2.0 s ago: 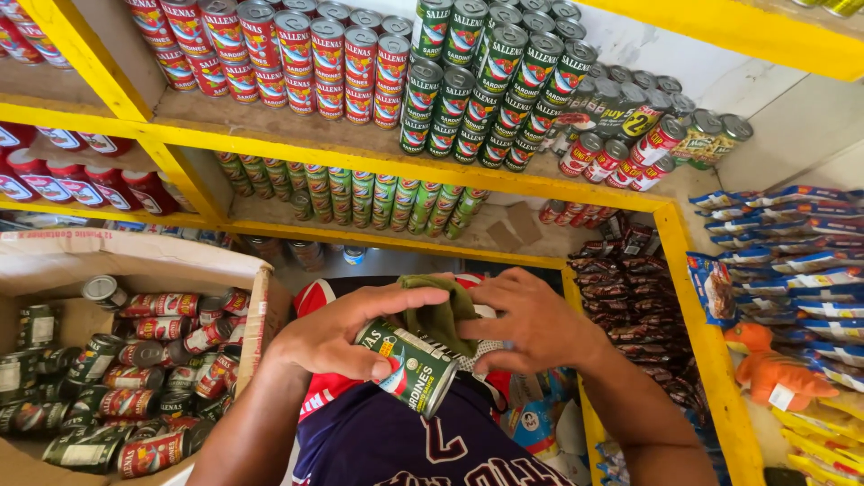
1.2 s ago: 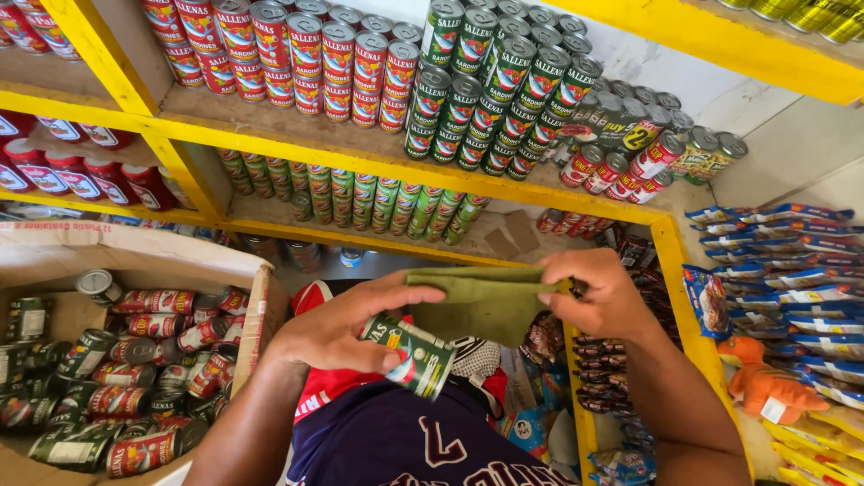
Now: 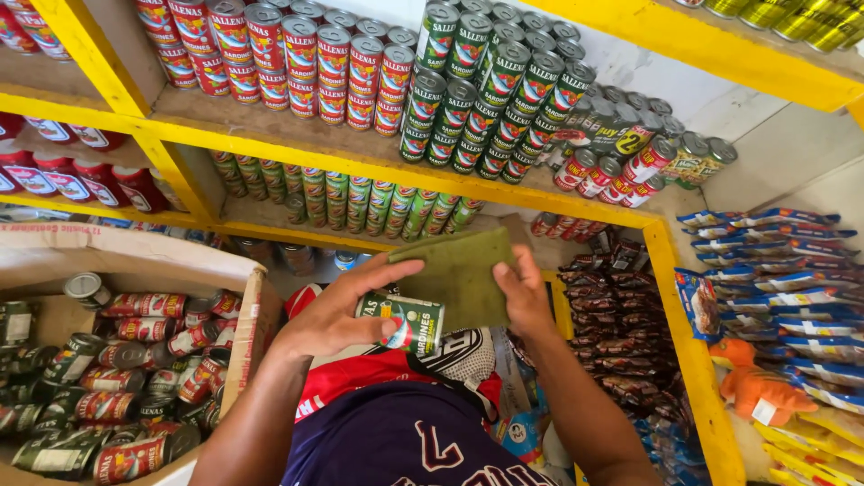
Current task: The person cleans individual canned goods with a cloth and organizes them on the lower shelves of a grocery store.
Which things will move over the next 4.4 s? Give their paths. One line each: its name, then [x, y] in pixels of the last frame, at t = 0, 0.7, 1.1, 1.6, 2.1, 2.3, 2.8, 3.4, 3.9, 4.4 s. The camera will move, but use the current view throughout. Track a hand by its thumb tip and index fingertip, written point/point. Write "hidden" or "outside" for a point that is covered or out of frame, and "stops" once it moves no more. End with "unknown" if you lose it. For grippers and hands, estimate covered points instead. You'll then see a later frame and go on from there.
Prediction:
green sardine can: [400, 324] [388, 314] [391, 324] [400, 320] [403, 323] [426, 333] [425, 335] [439, 350] stops
olive green cloth: [459, 277] [457, 254] [460, 246] [449, 262] [477, 272] [484, 266] [486, 281] [469, 343] [475, 335] [472, 334]
left hand: [393, 330]/[413, 264] [363, 317]/[402, 257] [372, 330]/[404, 273] [393, 338]/[414, 271] [394, 337]/[424, 292] [419, 342]/[444, 298] [416, 327]/[450, 305] [435, 336]/[445, 344] [429, 332]/[439, 345] [432, 338]/[444, 354]
right hand: [498, 263]/[495, 250] [489, 258]/[481, 214] [501, 252]/[492, 218] [480, 256]/[475, 238] [496, 243]/[496, 226] [500, 238]/[500, 220] [503, 249]/[498, 235] [497, 326]/[504, 320] [500, 343]/[500, 347] [497, 348]/[497, 348]

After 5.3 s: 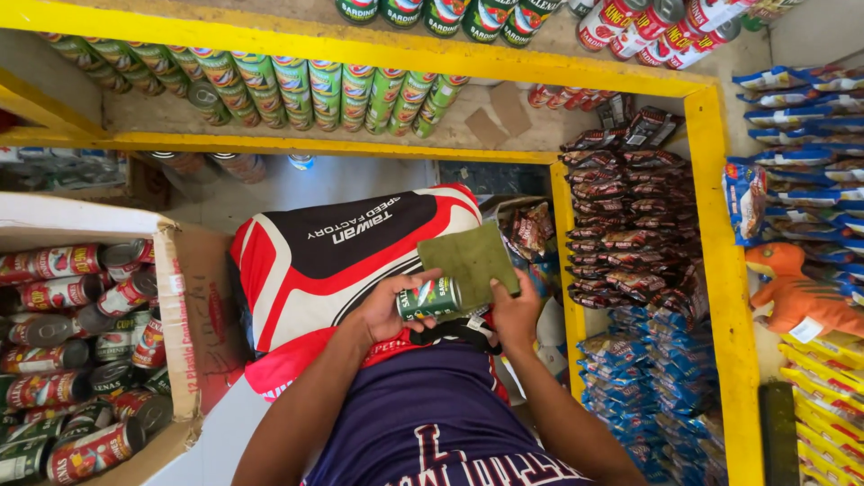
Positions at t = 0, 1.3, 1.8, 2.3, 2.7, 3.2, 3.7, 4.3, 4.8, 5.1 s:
green sardine can: [428, 298] [411, 291] [404, 267] [389, 284] [395, 290] [402, 297] [411, 298] [405, 296] [394, 303] [396, 312]
olive green cloth: [468, 266] [454, 279] [466, 228] [413, 260] [431, 280] [432, 283] [423, 257] [429, 267] [424, 281] [425, 316]
left hand: [417, 283]/[442, 273] [397, 278]/[427, 267] [383, 258]/[411, 262] [376, 262]/[402, 241] [393, 289]/[409, 253] [389, 283]/[410, 253] [406, 271]/[419, 251] [396, 260]/[417, 254] [372, 254]/[409, 257] [373, 251]/[416, 265]
right hand: [493, 281]/[501, 270] [438, 249]/[453, 250] [474, 216]/[475, 202] [446, 305]/[440, 276] [440, 282]/[438, 237] [435, 310]/[423, 229] [428, 285]/[420, 234] [455, 270]/[432, 233] [445, 294]/[426, 241] [423, 344]/[404, 255]

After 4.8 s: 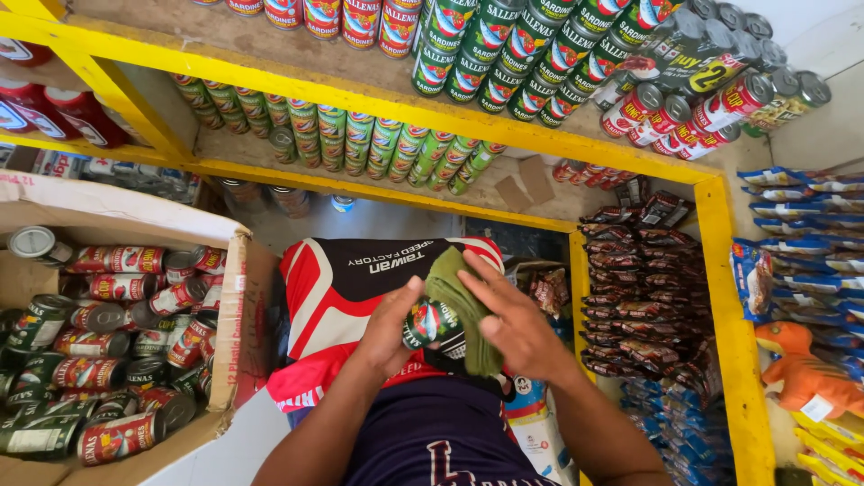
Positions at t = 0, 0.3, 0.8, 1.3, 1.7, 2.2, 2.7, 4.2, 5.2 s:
green sardine can: [431, 324] [433, 331] [451, 318] [435, 355] [447, 323] [443, 332] [445, 335] [430, 332] [443, 332]
olive green cloth: [463, 305] [463, 334] [476, 329] [463, 371] [470, 337] [476, 335] [472, 331] [458, 317] [473, 322]
left hand: [415, 278]/[445, 287] [416, 276]/[451, 294] [450, 326]/[436, 310] [415, 290]/[444, 311] [444, 328]/[431, 306] [409, 296]/[445, 331] [424, 327]/[432, 311] [412, 302]/[445, 298] [413, 300]/[448, 325]
right hand: [481, 318]/[467, 270] [459, 359]/[451, 279] [468, 329]/[462, 272] [446, 375]/[452, 322] [469, 316]/[457, 283] [466, 339]/[465, 291] [463, 340]/[458, 297] [445, 364]/[451, 274] [459, 352]/[463, 291]

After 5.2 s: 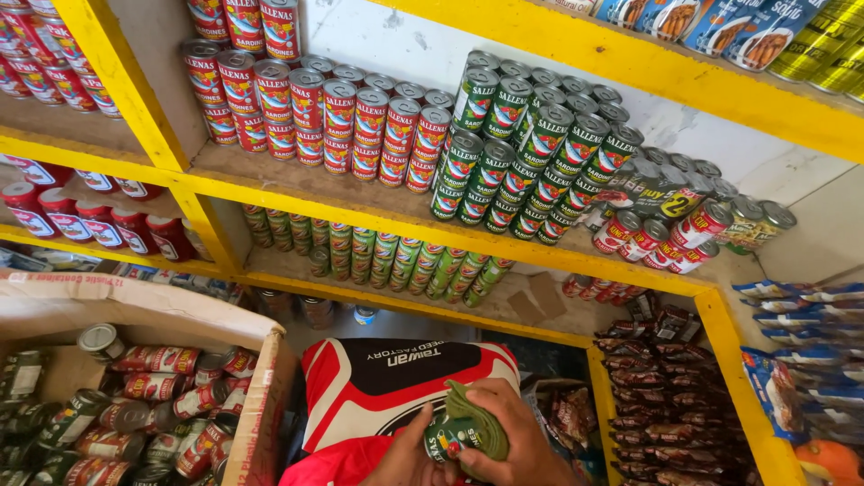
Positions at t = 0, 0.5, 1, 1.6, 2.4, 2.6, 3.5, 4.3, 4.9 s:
green sardine can: [454, 437] [462, 419] [460, 429] [469, 424] [469, 427] [466, 432] [470, 428] stops
olive green cloth: [479, 421] [491, 408] [487, 411] [500, 409] stops
left hand: [428, 407]/[460, 435] [456, 441]/[449, 402] [427, 410]/[463, 435] [438, 421]/[460, 403] [443, 425]/[459, 404] [434, 413]/[467, 429] [437, 418]/[458, 415] [431, 413]/[460, 423] [437, 410]/[469, 431]
right hand: [466, 451]/[470, 391] [484, 420]/[483, 376] [479, 435]/[484, 381] [492, 431]/[493, 378] [491, 430]/[491, 377] [488, 435]/[488, 380] [491, 424]/[488, 378] stops

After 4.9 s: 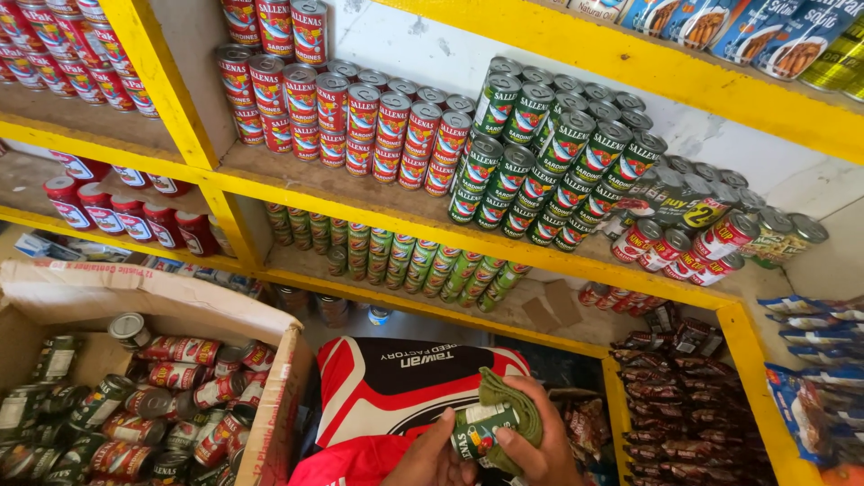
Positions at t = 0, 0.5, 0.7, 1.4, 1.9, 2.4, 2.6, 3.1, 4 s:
left hand: [450, 412]/[481, 434] [456, 421]/[477, 421] [456, 422]/[475, 420] [441, 398]/[486, 421] [465, 431]/[476, 411] [482, 467]/[478, 420] [474, 456]/[467, 403] [448, 406]/[485, 427] [482, 459]/[482, 406]
right hand: [505, 429]/[507, 383] [512, 420]/[509, 381] [511, 420]/[508, 381] [504, 430]/[506, 384] [512, 424]/[510, 381] [517, 422]/[513, 381] [518, 421]/[513, 381] [505, 433]/[509, 387] [525, 420]/[518, 379]

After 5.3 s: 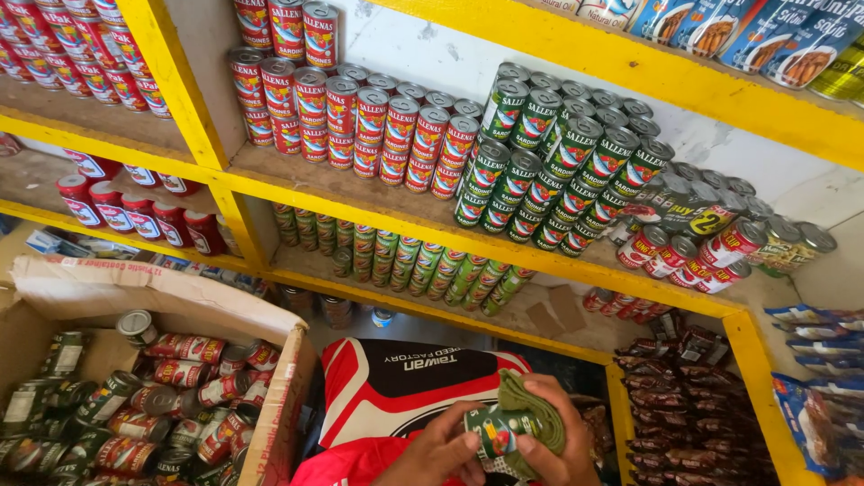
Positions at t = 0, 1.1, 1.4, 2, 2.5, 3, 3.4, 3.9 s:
green sardine can: [499, 429] [500, 430] [497, 425] [470, 428] [451, 409] [468, 406] [462, 433] [445, 446]
olive green cloth: [532, 414] [533, 415] [529, 411] [493, 402] [473, 384] [499, 373] [486, 401] [472, 430]
left hand: [474, 434]/[491, 412] [455, 406]/[488, 409] [464, 417]/[481, 410] [445, 404]/[477, 404] [429, 396]/[447, 402] [425, 378]/[470, 402] [437, 405]/[446, 409] [441, 399]/[455, 428]
right hand: [526, 432]/[526, 386] [528, 435]/[530, 386] [522, 433]/[526, 382] [486, 426]/[501, 382] [480, 372]/[478, 355] [510, 363]/[499, 349] [473, 428]/[486, 384] [464, 452]/[475, 401]

